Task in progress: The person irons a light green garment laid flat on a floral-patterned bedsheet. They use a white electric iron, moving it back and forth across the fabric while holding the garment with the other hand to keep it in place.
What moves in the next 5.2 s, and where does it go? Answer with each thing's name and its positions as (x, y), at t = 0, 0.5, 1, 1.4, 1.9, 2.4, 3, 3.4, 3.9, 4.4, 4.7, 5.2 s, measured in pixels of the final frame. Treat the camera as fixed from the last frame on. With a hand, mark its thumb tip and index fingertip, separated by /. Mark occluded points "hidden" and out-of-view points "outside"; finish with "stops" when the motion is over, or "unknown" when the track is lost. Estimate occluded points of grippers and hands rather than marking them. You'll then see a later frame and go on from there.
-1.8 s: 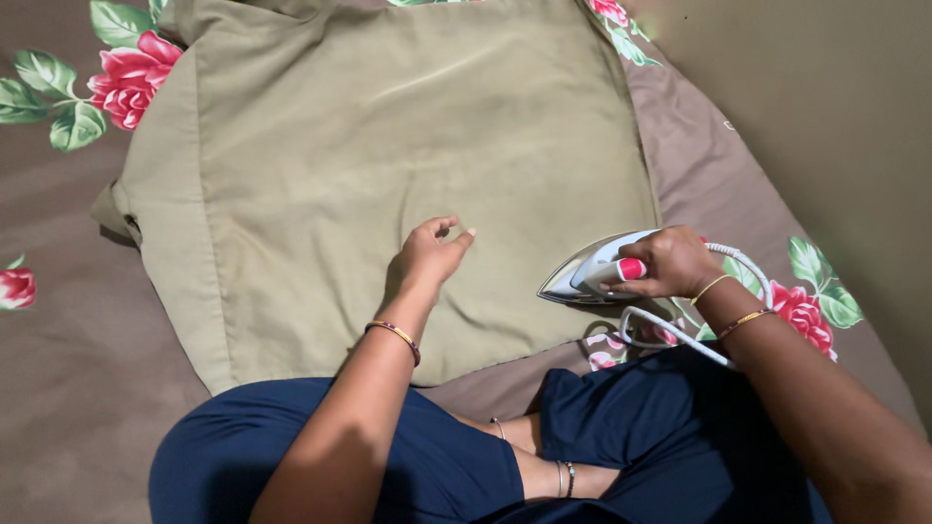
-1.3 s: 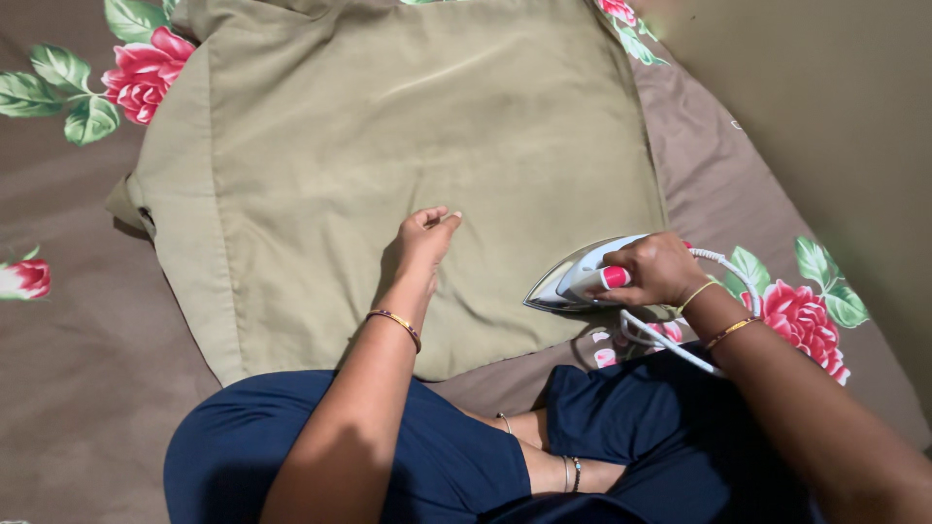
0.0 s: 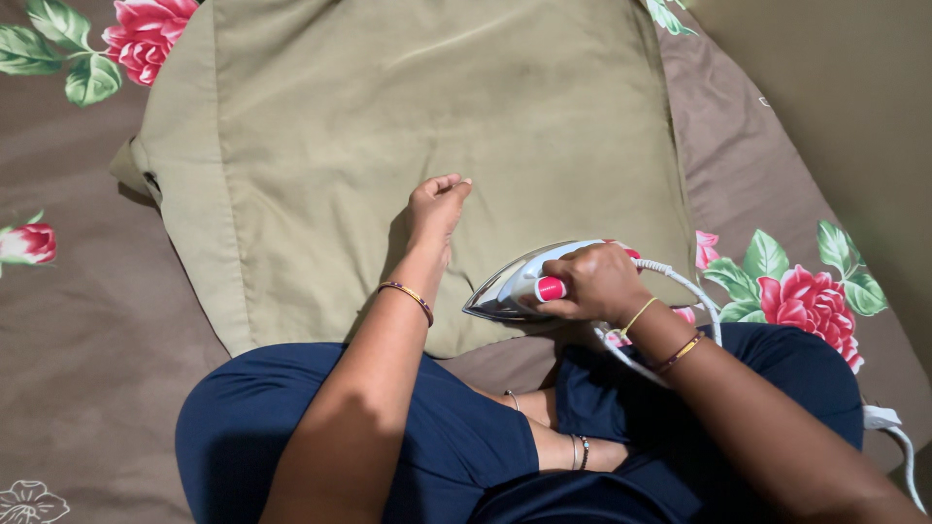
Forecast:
white electric iron with pink accents: (545, 285) (513, 295) (501, 297) (536, 281) (560, 273) (556, 262) (547, 247) (537, 228) (529, 207) (547, 215) (566, 223) (570, 216)
left hand: (469, 181)/(459, 176) (466, 183)/(458, 178) (465, 182)/(456, 179) (463, 182)/(455, 178) (464, 184)/(455, 179) (465, 187)/(456, 183) (460, 186)/(454, 182) (448, 177)/(449, 178) (461, 212)/(435, 165) (470, 234)/(450, 176) (471, 236)/(455, 178) (478, 239)/(468, 180)
right hand: (539, 308)/(557, 281) (507, 324)/(521, 292) (492, 330)/(514, 296) (524, 302)/(546, 272) (546, 285)/(581, 262) (535, 259)/(578, 243) (528, 237)/(567, 221) (517, 209)/(556, 196) (506, 183)/(548, 171) (526, 191)/(570, 182) (546, 203)/(591, 194) (552, 190)/(600, 187)

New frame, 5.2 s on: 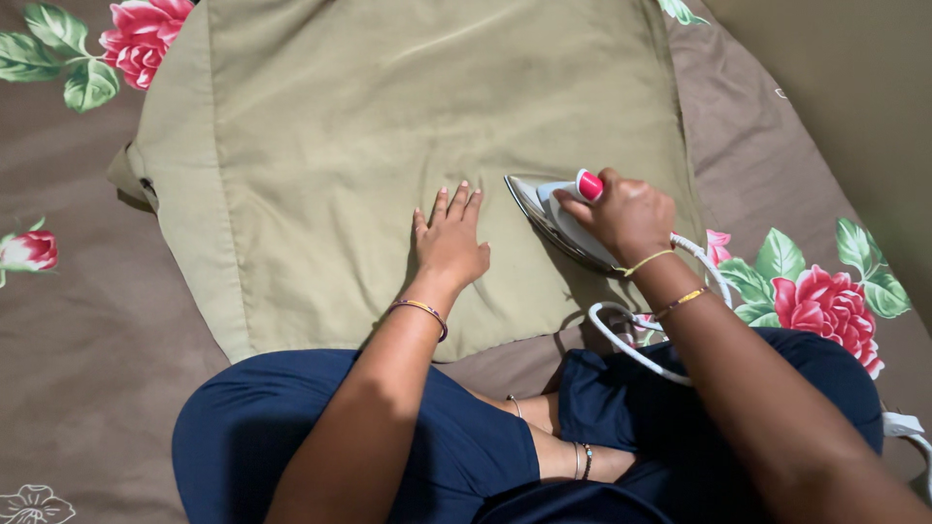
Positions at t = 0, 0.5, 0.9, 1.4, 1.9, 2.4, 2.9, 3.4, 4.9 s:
white electric iron with pink accents: (575, 224) (560, 202) (544, 176) (534, 157) (521, 138) (521, 157) (531, 202) (532, 216) (474, 155)
left hand: (484, 247)/(474, 189) (524, 257)/(522, 201) (557, 272)/(584, 200) (557, 264)/(569, 183) (552, 259)/(552, 166) (551, 259)/(560, 170) (563, 270)/(569, 183) (523, 201)/(487, 146) (430, 168)/(390, 156)
right hand: (557, 199)/(606, 195) (544, 168)/(587, 169) (525, 140)/(568, 143) (518, 119)/(556, 123) (503, 96)/(541, 102) (503, 115)/(540, 122) (514, 169)/(551, 178) (511, 181)/(546, 181) (443, 109)/(484, 122)

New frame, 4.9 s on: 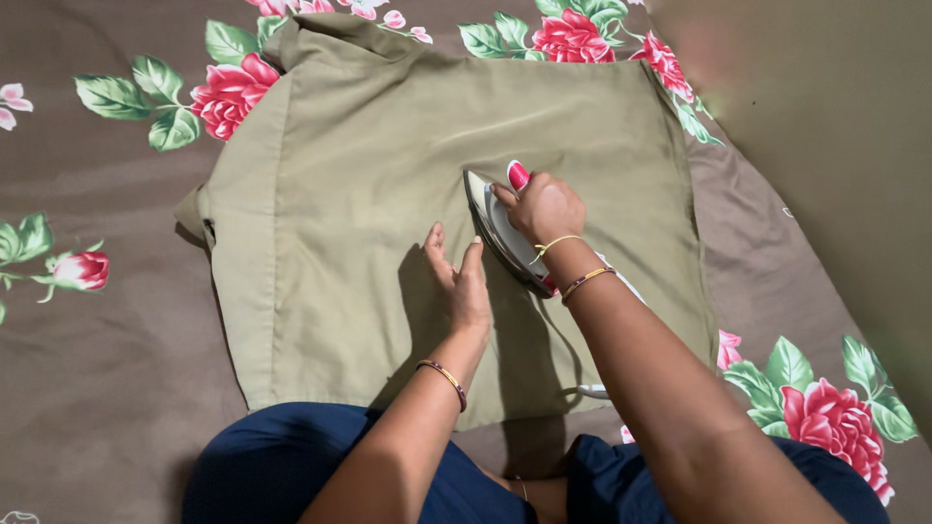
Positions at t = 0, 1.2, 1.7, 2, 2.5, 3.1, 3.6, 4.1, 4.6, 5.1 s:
white electric iron with pink accents: (514, 230) (524, 279) (511, 262) (502, 253) (473, 232) (463, 231) (472, 248) (473, 265) (442, 263) (417, 273)
left hand: (475, 240)/(438, 223) (471, 241)/(428, 220) (499, 240)/(478, 219) (495, 239)/(474, 215) (471, 235)/(449, 211) (462, 235)/(438, 210) (455, 231)/(431, 208) (464, 230)/(434, 203) (482, 234)/(437, 200) (483, 237)/(430, 199)
right hand: (492, 188)/(526, 201) (503, 251)/(536, 248) (493, 231)/(525, 229) (484, 220)/(517, 216) (453, 201)/(484, 197) (443, 202)/(470, 196) (452, 222)/(478, 210) (451, 251)/(470, 229) (430, 260)/(444, 245) (385, 270)/(419, 253)

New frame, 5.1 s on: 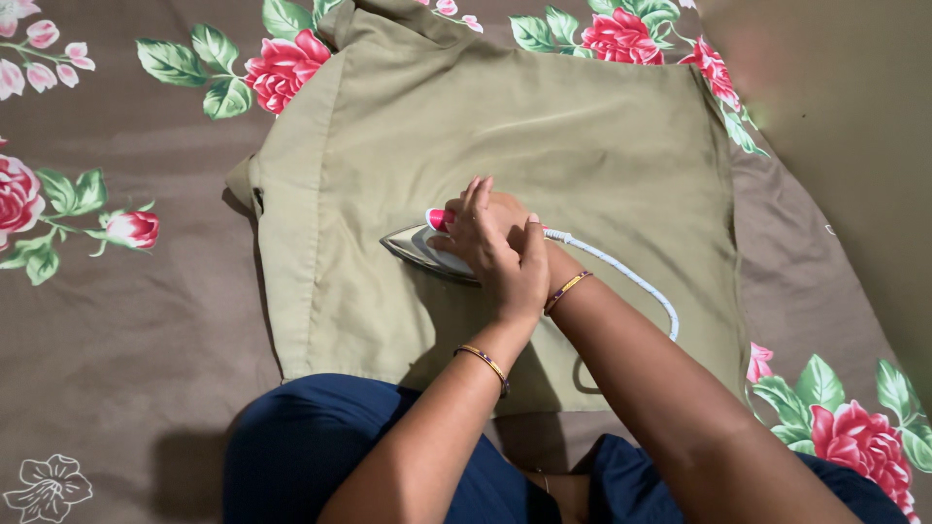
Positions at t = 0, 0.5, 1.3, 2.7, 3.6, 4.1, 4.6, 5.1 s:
white electric iron with pink accents: (462, 250) (464, 255) (475, 269) (538, 253) (564, 247) (564, 232) (569, 209) (570, 192)
left hand: (533, 218)/(485, 177) (538, 219)/(490, 178) (544, 225)/(504, 179) (495, 216)/(473, 188) (491, 217)/(477, 195) (494, 216)/(482, 195) (499, 220)/(491, 203) (499, 225)/(492, 210)
right hand: (432, 245)/(464, 231) (436, 255)/(468, 233) (460, 273)/(483, 249) (513, 233)/(542, 220) (542, 221)/(582, 216) (549, 199)/(587, 198) (555, 175)/(592, 174) (556, 154)/(592, 152)

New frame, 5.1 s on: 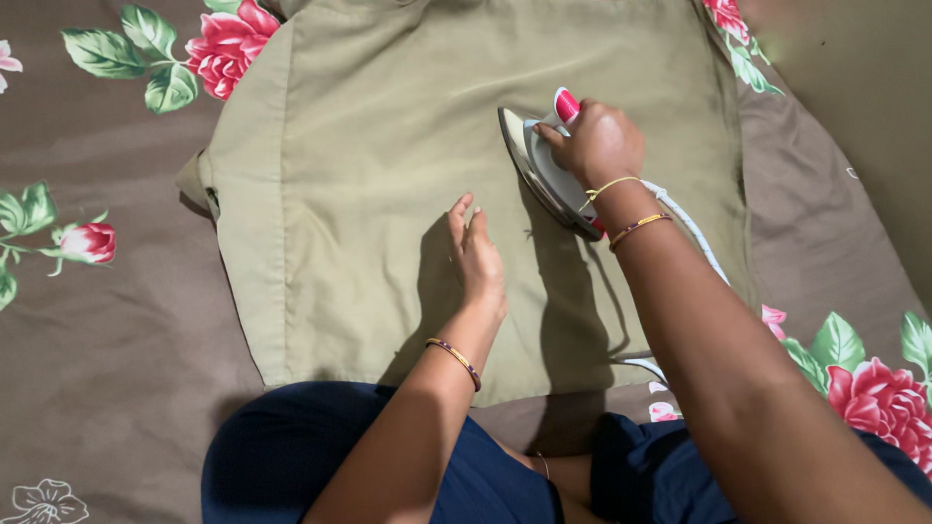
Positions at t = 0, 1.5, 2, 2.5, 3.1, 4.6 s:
white electric iron with pink accents: (555, 170) (608, 214) (611, 202) (617, 183) (618, 162) (676, 210)
right hand: (536, 130)/(576, 125) (592, 180)/(635, 180) (594, 165)/(641, 167) (602, 142)/(649, 143) (603, 120)/(652, 120) (663, 170)/(712, 176)

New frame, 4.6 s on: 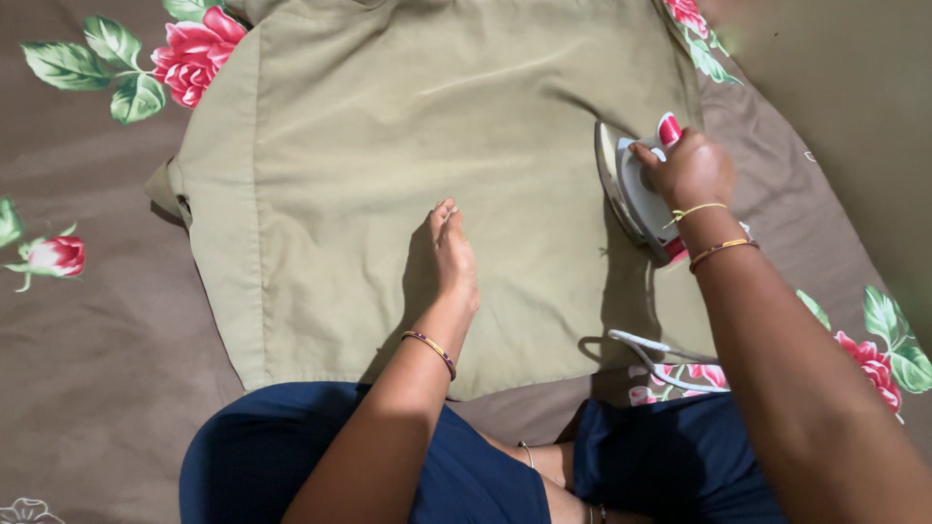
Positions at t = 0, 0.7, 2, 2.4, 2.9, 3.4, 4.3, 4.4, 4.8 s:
white electric iron with pink accents: (645, 189) (659, 163) (667, 166) (681, 193) (689, 205) (691, 194) (688, 151) (688, 149) (693, 138)
left hand: (453, 215)/(451, 201) (455, 220)/(457, 205) (480, 222)/(480, 212) (486, 228)/(481, 217) stops
right hand: (630, 151)/(678, 155) (647, 121)/(695, 130) (660, 124)/(703, 137) (677, 149)/(719, 165) (688, 163)/(728, 180) (691, 149)/(730, 166) (689, 107)/(730, 122) (689, 104)/(731, 116) (692, 91)/(740, 103)

